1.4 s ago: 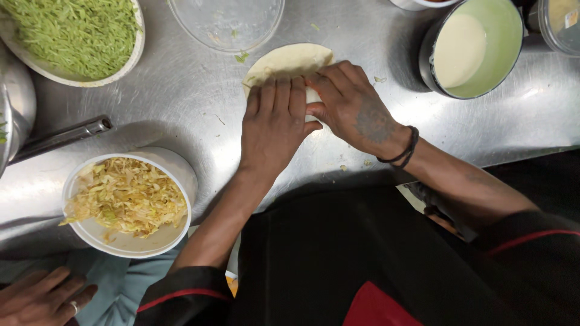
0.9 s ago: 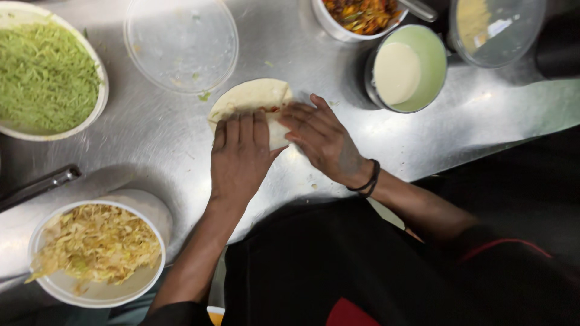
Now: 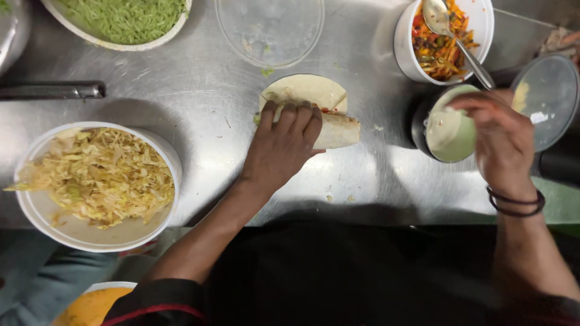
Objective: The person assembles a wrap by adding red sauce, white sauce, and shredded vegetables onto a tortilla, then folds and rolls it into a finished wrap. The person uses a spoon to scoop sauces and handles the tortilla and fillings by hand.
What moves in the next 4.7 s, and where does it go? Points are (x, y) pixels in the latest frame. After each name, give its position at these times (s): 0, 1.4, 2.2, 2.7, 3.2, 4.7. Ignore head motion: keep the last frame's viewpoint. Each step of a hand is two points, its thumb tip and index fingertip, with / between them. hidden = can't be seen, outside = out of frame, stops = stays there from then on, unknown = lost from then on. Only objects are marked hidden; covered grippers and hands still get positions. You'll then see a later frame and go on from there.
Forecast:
filled flour tortilla wrap: (308, 116) (298, 113) (292, 117) (293, 113) (297, 113) (301, 116)
left hand: (322, 153)/(312, 108) (313, 148)/(302, 105) (303, 132)/(297, 112) (299, 132)/(298, 106) (306, 143)/(300, 106) (311, 150)/(303, 107)
right hand: (476, 114)/(457, 115) (443, 105)/(422, 96) (314, 90)/(275, 100) (348, 103)/(314, 96) (354, 101)/(320, 90) (373, 129)/(344, 111)

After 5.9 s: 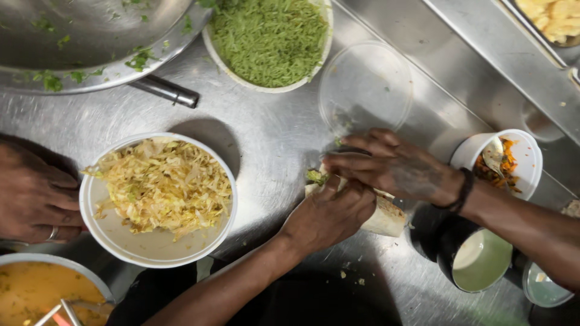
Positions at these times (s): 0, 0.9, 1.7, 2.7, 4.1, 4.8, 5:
filled flour tortilla wrap: (355, 197) (366, 195) (367, 196) (365, 198) (367, 196) (371, 200) (368, 197)
left hand: (361, 210)/(360, 195) (357, 227)/(372, 190) (353, 226)/(370, 193) (331, 210)/(329, 175) (357, 205)/(334, 182) (361, 210)/(339, 176) (357, 203)/(342, 176)
right hand: (367, 198)/(336, 191) (361, 238)/(392, 202) (356, 235)/(378, 200) (359, 235)/(378, 199) stops

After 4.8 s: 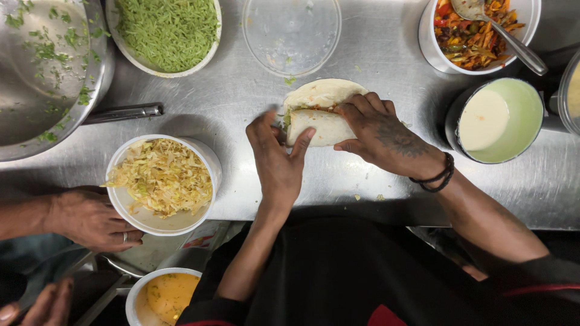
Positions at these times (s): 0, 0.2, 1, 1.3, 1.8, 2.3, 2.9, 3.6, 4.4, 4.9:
left hand: (313, 131)/(280, 112) (314, 126)/(290, 111) (332, 152)/(313, 112) (334, 147)/(313, 112) (336, 148)/(318, 108) (334, 147)/(322, 107) (331, 143)/(323, 106) (331, 136)/(322, 106) (333, 135)/(324, 98) (332, 137)/(323, 103)
right hand: (337, 153)/(339, 110) (337, 152)/(339, 111) (333, 153)/(335, 109) (342, 149)/(339, 105) (343, 147)/(343, 105) (345, 147)/(342, 110) (343, 144)/(336, 110) (344, 142)/(340, 105) stops

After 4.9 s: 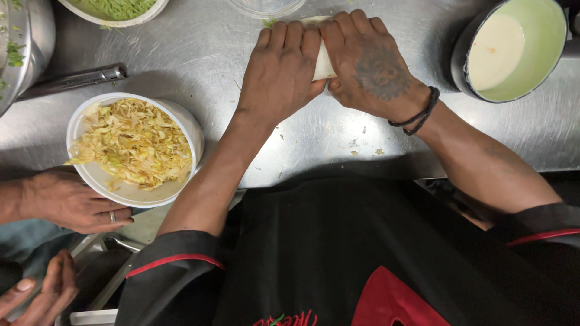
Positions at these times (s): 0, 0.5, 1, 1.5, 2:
filled flour tortilla wrap: (320, 51) (319, 62) (321, 63) (318, 63) (315, 61)
left hand: (322, 82)/(306, 37) (323, 89)/(311, 42) (325, 88)/(305, 49) (325, 91)/(306, 43) (321, 94)/(303, 43)
right hand: (333, 79)/(325, 34) (333, 80)/(321, 37) (338, 90)/(325, 40) (336, 87)/(327, 39) (333, 87)/(321, 39)

